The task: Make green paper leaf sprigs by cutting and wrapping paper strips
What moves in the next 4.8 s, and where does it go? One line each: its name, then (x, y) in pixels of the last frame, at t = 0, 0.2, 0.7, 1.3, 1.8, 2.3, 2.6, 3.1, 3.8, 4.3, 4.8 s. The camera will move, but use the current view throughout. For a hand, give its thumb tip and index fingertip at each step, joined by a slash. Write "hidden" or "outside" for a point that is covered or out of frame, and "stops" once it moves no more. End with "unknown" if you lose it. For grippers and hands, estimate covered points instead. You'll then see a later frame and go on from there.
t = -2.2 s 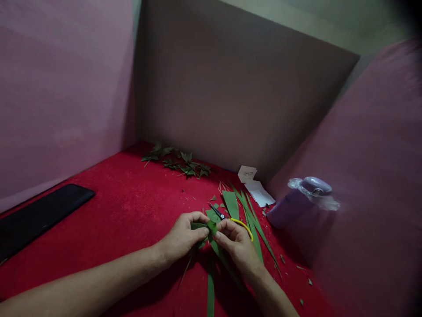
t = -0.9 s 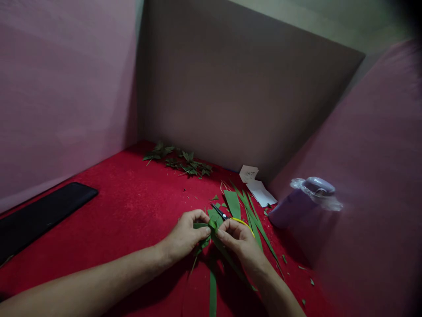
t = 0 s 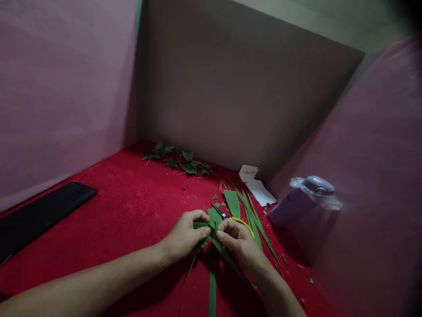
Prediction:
left hand: (214, 231)/(212, 227) (212, 230)/(210, 227) (212, 230)/(209, 227) (215, 229)/(210, 231) (213, 230)/(210, 235) (213, 232)/(208, 236) (213, 230)/(208, 235) (212, 228)/(206, 232) stops
right hand: (216, 231)/(221, 236) (217, 230)/(220, 235) (216, 229)/(219, 235) (218, 228)/(221, 236) (218, 227)/(221, 235) (217, 226)/(220, 234) (218, 224)/(219, 231) (219, 231)/(215, 229) (221, 227)/(219, 228) (216, 229)/(221, 234) (217, 233)/(223, 238)

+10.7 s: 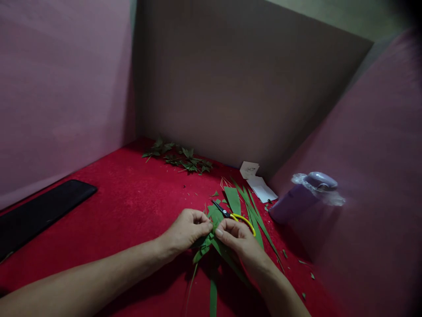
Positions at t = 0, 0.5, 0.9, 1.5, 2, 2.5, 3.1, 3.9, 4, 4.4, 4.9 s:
left hand: (217, 226)/(209, 231) (220, 230)/(211, 231) (215, 232)/(212, 229) (218, 234)/(210, 229) (217, 233)/(212, 228) (215, 232)/(208, 228) (221, 227)/(212, 229) (217, 222)/(210, 226) (217, 222)/(210, 226) (217, 222)/(209, 225) (219, 225)/(211, 228)

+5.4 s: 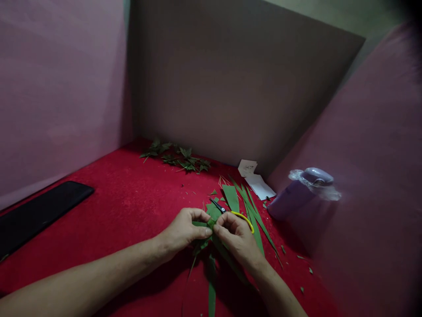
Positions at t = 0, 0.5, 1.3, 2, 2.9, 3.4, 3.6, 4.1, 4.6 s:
woven green leaf sprig: (211, 232) (212, 234) (210, 231) (211, 228) (210, 230) (210, 229) (210, 229) (212, 237) (215, 243)
left hand: (217, 233)/(211, 226) (218, 229)/(212, 225) (215, 221)/(209, 225) (219, 230)/(211, 224) (213, 230)/(205, 223) (215, 231)/(211, 220) (215, 231)/(208, 223) (215, 239)/(209, 229) (216, 247)/(212, 235)
right hand: (213, 224)/(220, 231) (214, 224)/(221, 230) (214, 223)/(219, 229) (213, 226)/(220, 231) (212, 229)/(220, 234) (212, 227)/(219, 234) (212, 227)/(219, 234) (219, 225)/(213, 219) (219, 235)/(219, 233)

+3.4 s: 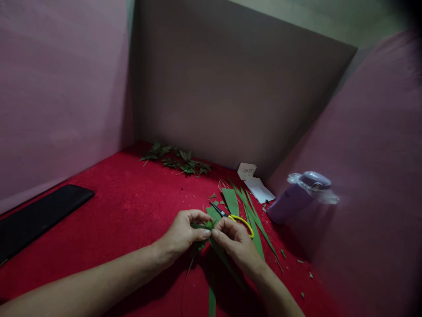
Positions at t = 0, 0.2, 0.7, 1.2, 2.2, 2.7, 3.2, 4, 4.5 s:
woven green leaf sprig: (210, 232) (210, 233) (212, 241) (215, 247) (214, 246) (215, 246) (213, 244) (210, 238) (210, 238)
left hand: (215, 235)/(211, 224) (215, 235)/(208, 227) (215, 243)/(209, 233) (216, 251)/(212, 239) (216, 248)/(211, 237) (216, 248)/(213, 236) (215, 245)/(213, 236) (214, 239)/(211, 232) (213, 240)/(210, 232)
right hand: (212, 231)/(219, 238) (212, 231)/(219, 238) (219, 229)/(213, 223) (219, 239)/(219, 236) (218, 238)/(216, 233) (217, 235)/(219, 235) (217, 233)/(217, 230) (213, 236)/(221, 239) (212, 231)/(220, 238)

